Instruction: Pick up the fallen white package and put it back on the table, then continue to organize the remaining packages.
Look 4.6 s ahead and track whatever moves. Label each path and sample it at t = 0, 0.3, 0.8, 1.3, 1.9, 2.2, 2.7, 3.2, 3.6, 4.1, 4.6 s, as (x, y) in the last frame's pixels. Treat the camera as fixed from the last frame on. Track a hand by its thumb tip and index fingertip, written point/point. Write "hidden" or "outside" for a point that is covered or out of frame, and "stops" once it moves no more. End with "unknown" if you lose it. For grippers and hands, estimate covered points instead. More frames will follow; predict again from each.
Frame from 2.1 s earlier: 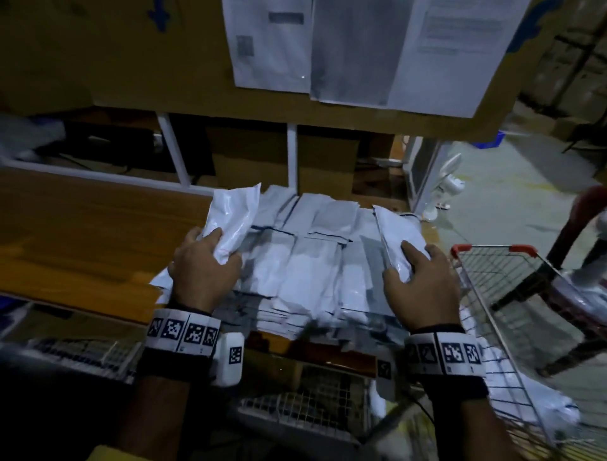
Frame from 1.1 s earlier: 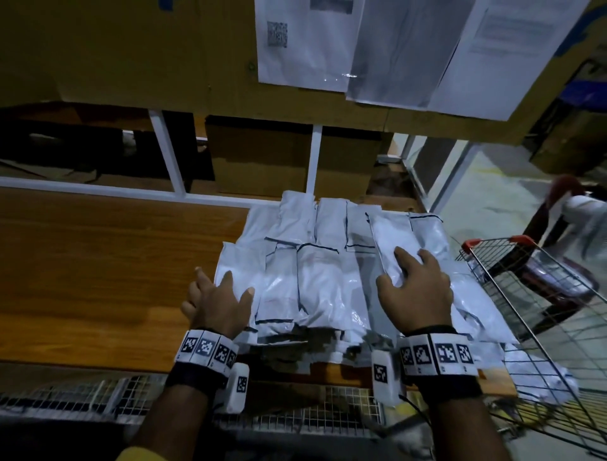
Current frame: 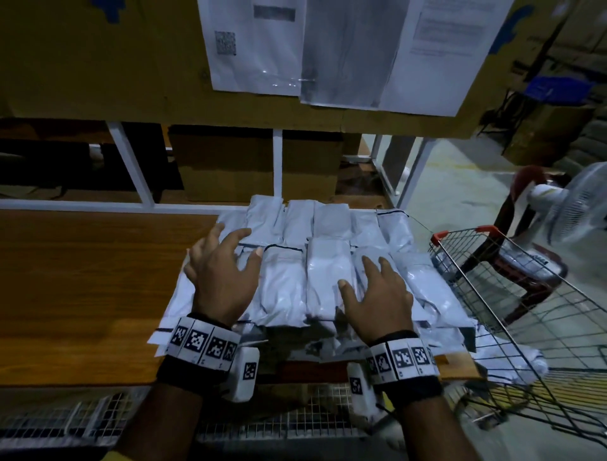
white plastic package: hidden hidden hidden hidden hidden hidden (456, 277) (525, 241) (560, 208) (515, 215) (408, 232)
white plastic package: hidden hidden hidden hidden (476, 293) (463, 295) (489, 311) (559, 289) outside (586, 266) (505, 261)
left hand: (262, 248)/(254, 232) (391, 245)/(378, 225) (602, 271)/(588, 248) (573, 253)/(558, 241) (466, 268)/(461, 267) (462, 273)/(457, 268) (467, 273)/(458, 269) (519, 255)/(503, 241) (549, 217)/(527, 204) (510, 227)/(482, 215) (419, 250)/(382, 239)
right hand: (347, 280)/(369, 256) (442, 288)/(456, 269) outside (602, 302)/outside (476, 297)/(479, 297) (451, 305)/(450, 299) (478, 315)/(477, 311) (543, 298)/(541, 291) (596, 278)/(589, 263) (575, 289)/(552, 272) (480, 288)/(471, 265)

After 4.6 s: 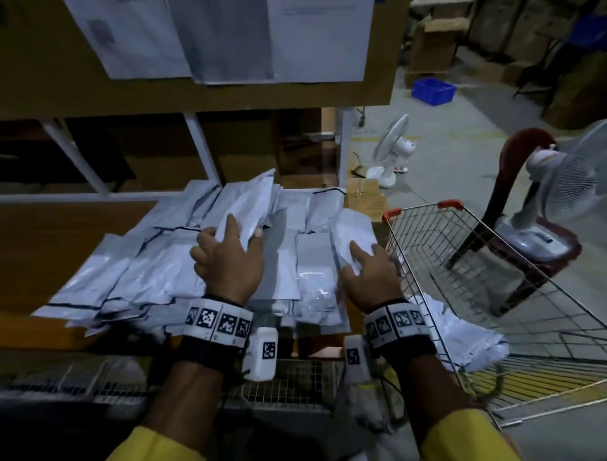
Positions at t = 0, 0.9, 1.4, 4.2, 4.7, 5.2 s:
white plastic package: (247, 209) (280, 255) (253, 251) stops
white plastic package: (354, 238) (313, 250) (320, 276) stops
white plastic package: (349, 359) (349, 359) (349, 359) (349, 359) (362, 380) (381, 411)
left hand: (257, 228)/(231, 217) (288, 267)/(276, 244) (306, 247)/(303, 229) unknown
right hand: (346, 266)/(351, 243) (302, 285)/(312, 260) (350, 272)/(356, 255) unknown

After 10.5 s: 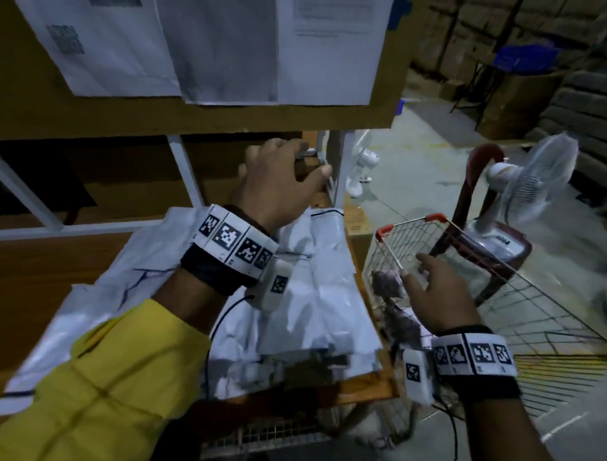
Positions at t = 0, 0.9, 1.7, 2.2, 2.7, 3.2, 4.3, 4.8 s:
white plastic package with black stripe: hidden hidden (407, 282) (409, 283) (412, 283) (458, 264) (423, 238) (146, 261)
white plastic package: hidden hidden (471, 344) (471, 344) (478, 342) (505, 316) (494, 266) (334, 250)
left hand: (331, 165)/(312, 146) (496, 285)/(472, 268) (441, 313)/(441, 303) unknown
right hand: (407, 271)/(421, 256) (577, 328)/(585, 318) (455, 339)/(461, 337) unknown

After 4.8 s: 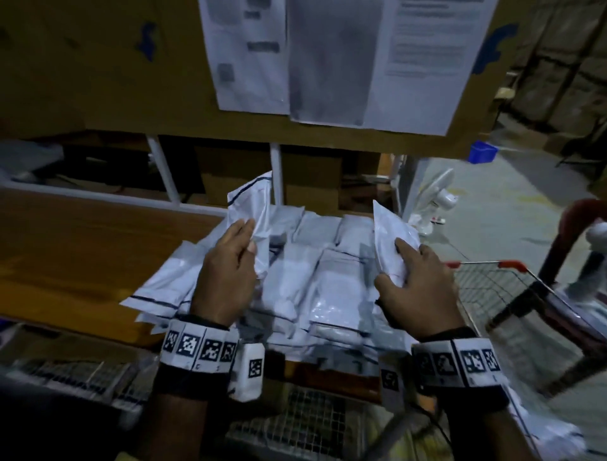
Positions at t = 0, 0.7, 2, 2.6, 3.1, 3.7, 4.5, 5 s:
white plastic package with black stripe: (251, 217) (204, 258) (212, 273) stops
white plastic package: (393, 243) (315, 211) (308, 218) (316, 228) stops
white plastic package: hidden hidden hidden hidden hidden hidden (572, 423) (555, 425)
left hand: (249, 242)/(250, 217) (204, 265)/(214, 251) (183, 195)/(187, 188) (219, 196)/(222, 188) (443, 235)/(438, 222) outside unknown
right hand: (379, 275)/(394, 240) (286, 223)/(310, 212) (279, 218)/(303, 225) (322, 191)/(337, 206) (499, 277)/(520, 281) outside unknown

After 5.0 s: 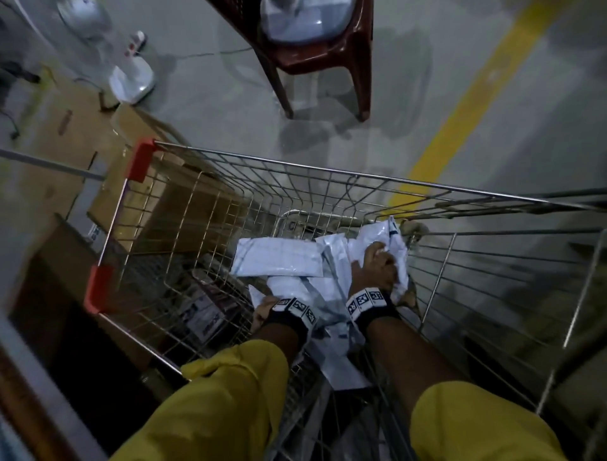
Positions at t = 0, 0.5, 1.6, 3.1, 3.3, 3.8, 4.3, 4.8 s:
white plastic package: hidden (269, 289) outside hidden hidden outside outside outside
white plastic package: (375, 250) (371, 250) outside hidden hidden hidden hidden hidden

